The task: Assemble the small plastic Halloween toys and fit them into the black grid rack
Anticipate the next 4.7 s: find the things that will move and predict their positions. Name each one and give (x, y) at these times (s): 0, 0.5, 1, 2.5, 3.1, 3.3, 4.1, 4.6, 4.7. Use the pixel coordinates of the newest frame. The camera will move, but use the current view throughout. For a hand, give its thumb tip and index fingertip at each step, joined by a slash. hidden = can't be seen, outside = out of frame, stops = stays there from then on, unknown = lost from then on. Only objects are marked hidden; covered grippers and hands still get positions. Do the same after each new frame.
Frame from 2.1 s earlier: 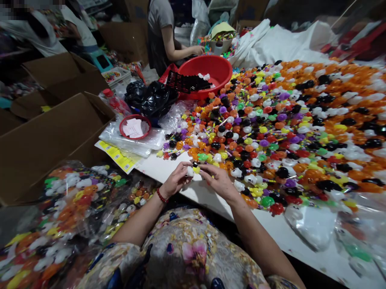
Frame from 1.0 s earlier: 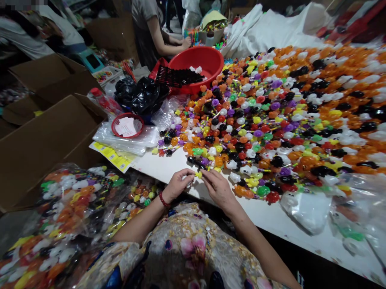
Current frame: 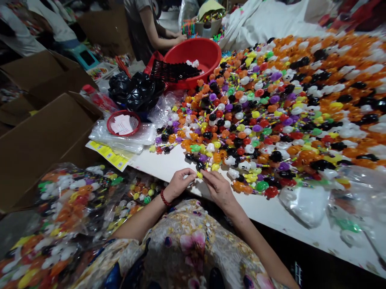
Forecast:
yellow toy on a stick: (200, 175) (201, 176) (207, 181) (209, 184) (208, 186) (208, 189) hidden hidden hidden
left hand: (199, 174)/(195, 179) (203, 179)/(198, 182) (204, 178)/(206, 180) (202, 172)/(204, 178) (205, 176)/(204, 181) (205, 178)/(200, 186) (193, 161)/(187, 153) (177, 156)/(178, 152) (171, 154)/(171, 147)
right hand: (206, 179)/(197, 170) (205, 179)/(199, 172) (211, 183)/(205, 176) (212, 188)/(207, 182) (210, 190)/(205, 184) (207, 191)/(205, 190) (215, 171)/(211, 163) (201, 169)/(195, 166) (196, 166)/(189, 162)

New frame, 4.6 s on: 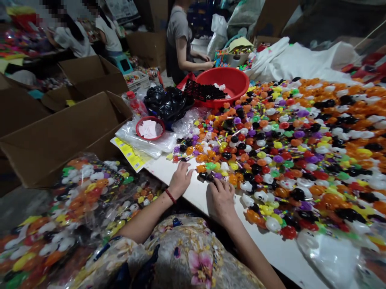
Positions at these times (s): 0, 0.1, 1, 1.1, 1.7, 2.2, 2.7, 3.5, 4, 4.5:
black toy on a stick: hidden hidden (208, 162) (210, 166) (207, 181) (224, 181) hidden hidden hidden hidden
red toy on a stick: hidden hidden hidden hidden hidden hidden hidden (210, 177) (214, 185) (223, 189)
black toy head: hidden hidden hidden hidden hidden hidden hidden (189, 156) (209, 180) (217, 184)
left hand: (192, 170)/(194, 166) (186, 166)/(188, 159) (193, 151)/(195, 147) (193, 151)/(195, 145) (202, 173)/(200, 177) (197, 172)/(199, 176) (191, 167)/(192, 168) (195, 151)/(191, 153) (213, 171)/(210, 180) (207, 181)/(206, 186)
right hand: (213, 189)/(207, 183) (209, 184)/(202, 179) (206, 165)/(207, 155) (209, 169)/(209, 160) (212, 186)/(206, 180) (228, 184)/(224, 176) (197, 174)/(188, 163) (211, 182)/(208, 169) (217, 190)/(212, 182) (228, 193)/(222, 185)

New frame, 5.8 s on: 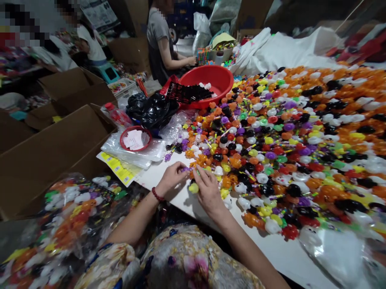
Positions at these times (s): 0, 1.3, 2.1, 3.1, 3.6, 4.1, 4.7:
purple toy on a stick: (191, 173) (206, 186) (210, 185) hidden hidden hidden hidden
pale yellow toy on a stick: (194, 188) (216, 200) (213, 207) (217, 186) (204, 190) (203, 201) hidden
orange pumpkin toy head: hidden hidden (192, 164) (187, 163) (196, 187) (200, 198) hidden
left hand: (189, 171)/(187, 170) (196, 162)/(195, 167) (200, 182)/(200, 185) (190, 165)/(191, 162) (200, 182)/(198, 186) (201, 187)/(198, 199) (172, 161)/(172, 158)
right hand: (201, 184)/(191, 171) (207, 194)/(205, 182) (208, 203)/(204, 197) (213, 192)/(211, 179) (207, 195)/(201, 184) (205, 201)/(197, 200) (248, 185)/(253, 169)

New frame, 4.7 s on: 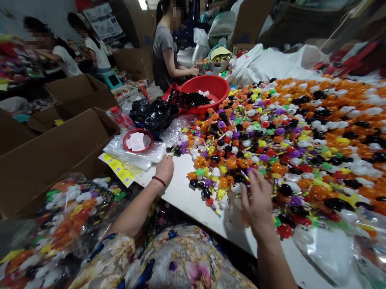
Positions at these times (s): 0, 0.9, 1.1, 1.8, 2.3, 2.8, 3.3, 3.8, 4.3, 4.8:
purple toy on a stick: hidden (201, 191) (205, 188) (208, 195) (271, 169) hidden hidden hidden hidden hidden
white toy head: hidden (194, 152) (184, 163) (203, 191) (269, 159) hidden hidden hidden hidden hidden
black round toy head: hidden hidden hidden (176, 154) (176, 154) (174, 165) (169, 172) (185, 183) (226, 169) hidden
purple toy on a stick: hidden hidden hidden (183, 152) (183, 152) (183, 152) (181, 163) (192, 184) (234, 173) hidden
left hand: (171, 163)/(171, 160) (190, 161)/(195, 156) (188, 160)/(186, 160) (207, 185)/(203, 192) (184, 162)/(184, 157) (175, 164)/(177, 160) (169, 164)/(172, 171) (187, 172)/(185, 182) (191, 169)/(192, 174) (188, 161)/(192, 156)
right hand: (243, 184)/(247, 168) (203, 197)/(200, 182) (206, 194)/(202, 181) (210, 200)/(204, 189) (258, 178)/(269, 165) (191, 162)/(187, 160) (189, 166)/(182, 165) (196, 185)/(189, 182) (236, 180)/(232, 169) (196, 166)/(191, 160)

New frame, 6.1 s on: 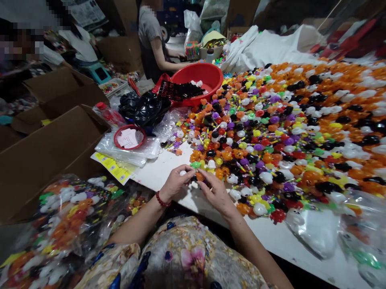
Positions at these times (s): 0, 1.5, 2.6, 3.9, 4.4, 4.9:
white skull toy head: (183, 173) (208, 226) (221, 217) hidden hidden (244, 182)
orange toy on a stick: (200, 177) (226, 240) (228, 224) hidden hidden (249, 175)
left hand: (196, 171)/(193, 173) (221, 234)/(216, 235) (221, 208)/(220, 211) (216, 192)/(224, 171) (229, 185)/(232, 163) (227, 185)/(223, 159)
right hand: (199, 181)/(194, 169) (226, 246)/(216, 227) (231, 232)/(224, 216) (239, 193)/(235, 188) (246, 179)/(243, 175) (250, 178)/(248, 177)

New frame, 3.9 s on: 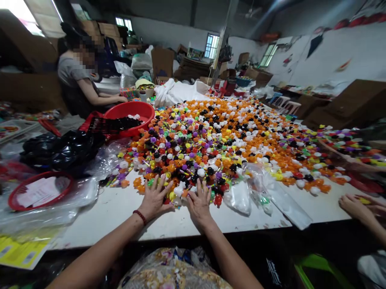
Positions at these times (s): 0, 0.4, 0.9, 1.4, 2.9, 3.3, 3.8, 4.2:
white skull toy head: hidden hidden (192, 185) (200, 177) (188, 197) (184, 195) (166, 196) (165, 194)
orange toy on a stick: hidden hidden (193, 178) (201, 186) (189, 205) (185, 205) (168, 206) (165, 204)
black grid rack: (112, 124) (112, 124) (112, 124) (112, 124) (113, 109) (104, 192) (141, 211) (142, 212)
left hand: (172, 205)/(173, 183) (180, 193)/(178, 173) (179, 193)/(169, 172) (176, 199)/(166, 181) (125, 116)/(102, 106) (109, 215)/(85, 201) (133, 245)/(134, 234) (140, 232)/(135, 217)
right hand: (189, 196)/(186, 193) (192, 182)/(190, 180) (193, 180)/(194, 180) (195, 192)/(197, 194) (186, 209)/(183, 216) (183, 208)/(180, 211) (167, 212)/(166, 213) (162, 210)/(160, 211)

